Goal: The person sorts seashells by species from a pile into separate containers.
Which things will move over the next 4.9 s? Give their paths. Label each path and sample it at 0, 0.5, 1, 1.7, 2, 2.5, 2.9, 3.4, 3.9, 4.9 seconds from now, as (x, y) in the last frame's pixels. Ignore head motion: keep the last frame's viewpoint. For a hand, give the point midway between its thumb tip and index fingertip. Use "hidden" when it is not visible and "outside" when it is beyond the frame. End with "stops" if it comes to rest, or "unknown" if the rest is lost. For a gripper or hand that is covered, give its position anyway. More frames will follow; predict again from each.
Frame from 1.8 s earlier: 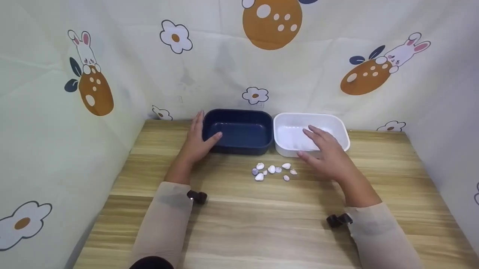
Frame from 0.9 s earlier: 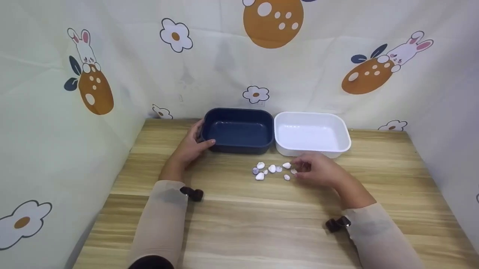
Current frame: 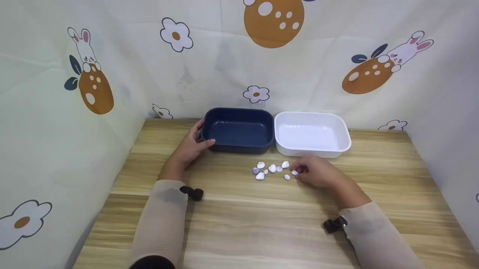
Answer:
small white seashell: (295, 173) (294, 166) (303, 146) hidden hidden hidden hidden hidden hidden hidden
small oval white seashell: (287, 177) (287, 177) (287, 177) (287, 177) (287, 177) (287, 177) (287, 177) (287, 177) (287, 177) (297, 153)
right hand: (291, 176) (291, 170) (299, 150) (306, 141) (306, 139) (294, 150) (286, 165) (282, 177) (283, 180) (295, 156)

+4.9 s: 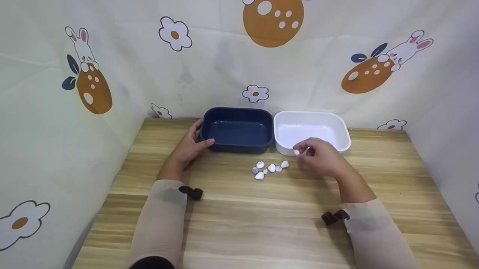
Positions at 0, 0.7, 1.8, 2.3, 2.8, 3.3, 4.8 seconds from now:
small oval white seashell: (296, 152) (313, 140) hidden hidden hidden hidden hidden
white clam shell: (285, 164) (285, 164) (285, 164) (285, 164) (285, 164) (285, 164) (272, 148)
right hand: (294, 156) (309, 143) (308, 142) (289, 154) (284, 167) (281, 169) (270, 151)

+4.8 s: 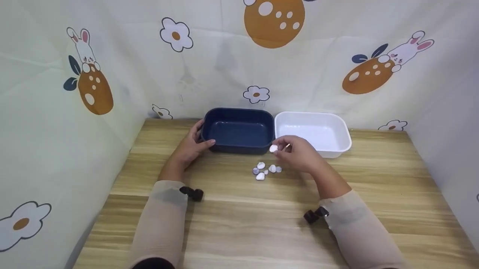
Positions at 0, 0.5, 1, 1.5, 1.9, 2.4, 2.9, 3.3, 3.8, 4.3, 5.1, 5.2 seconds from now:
white clam shell: (273, 149) (256, 136) (248, 132) hidden hidden hidden hidden hidden hidden hidden hidden hidden
round pale lavender seashell: (278, 170) (278, 170) (278, 170) (278, 170) (278, 170) (278, 170) (278, 170) (279, 169) (279, 171) (280, 169) (286, 159) (291, 156)
right hand: (271, 151) (254, 139) (246, 135) (255, 141) (266, 150) (276, 159) (276, 168) (276, 173) (276, 175) (277, 174) (284, 163) (288, 159)

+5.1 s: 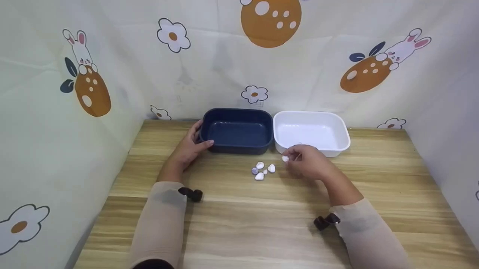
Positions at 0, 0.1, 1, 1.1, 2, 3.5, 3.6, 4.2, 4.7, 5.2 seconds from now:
right hand: (283, 162) (287, 158) (311, 143) (311, 143) (294, 147) (268, 167) (268, 168) (268, 174) stops

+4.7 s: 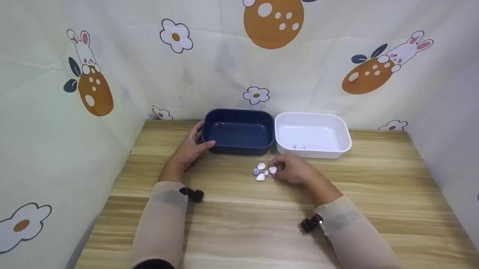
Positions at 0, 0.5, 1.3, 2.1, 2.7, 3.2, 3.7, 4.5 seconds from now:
white clam shell: (272, 170) (271, 169) (261, 147) (253, 131) (245, 146) stops
right hand: (269, 175) (266, 175) (258, 152) (248, 135) (250, 144) (260, 156) (266, 166) (263, 175)

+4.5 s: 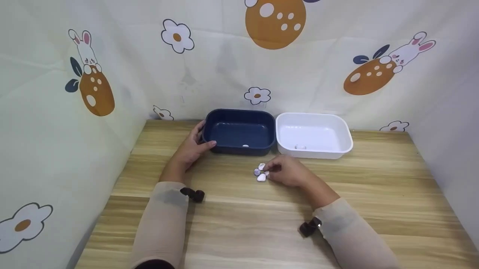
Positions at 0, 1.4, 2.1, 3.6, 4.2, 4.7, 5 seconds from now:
tiny cream seashell: (267, 173) (268, 171) (284, 152) hidden hidden hidden hidden
right hand: (264, 175) (265, 174) (281, 155) (293, 145) (270, 160) (261, 174) (258, 180)

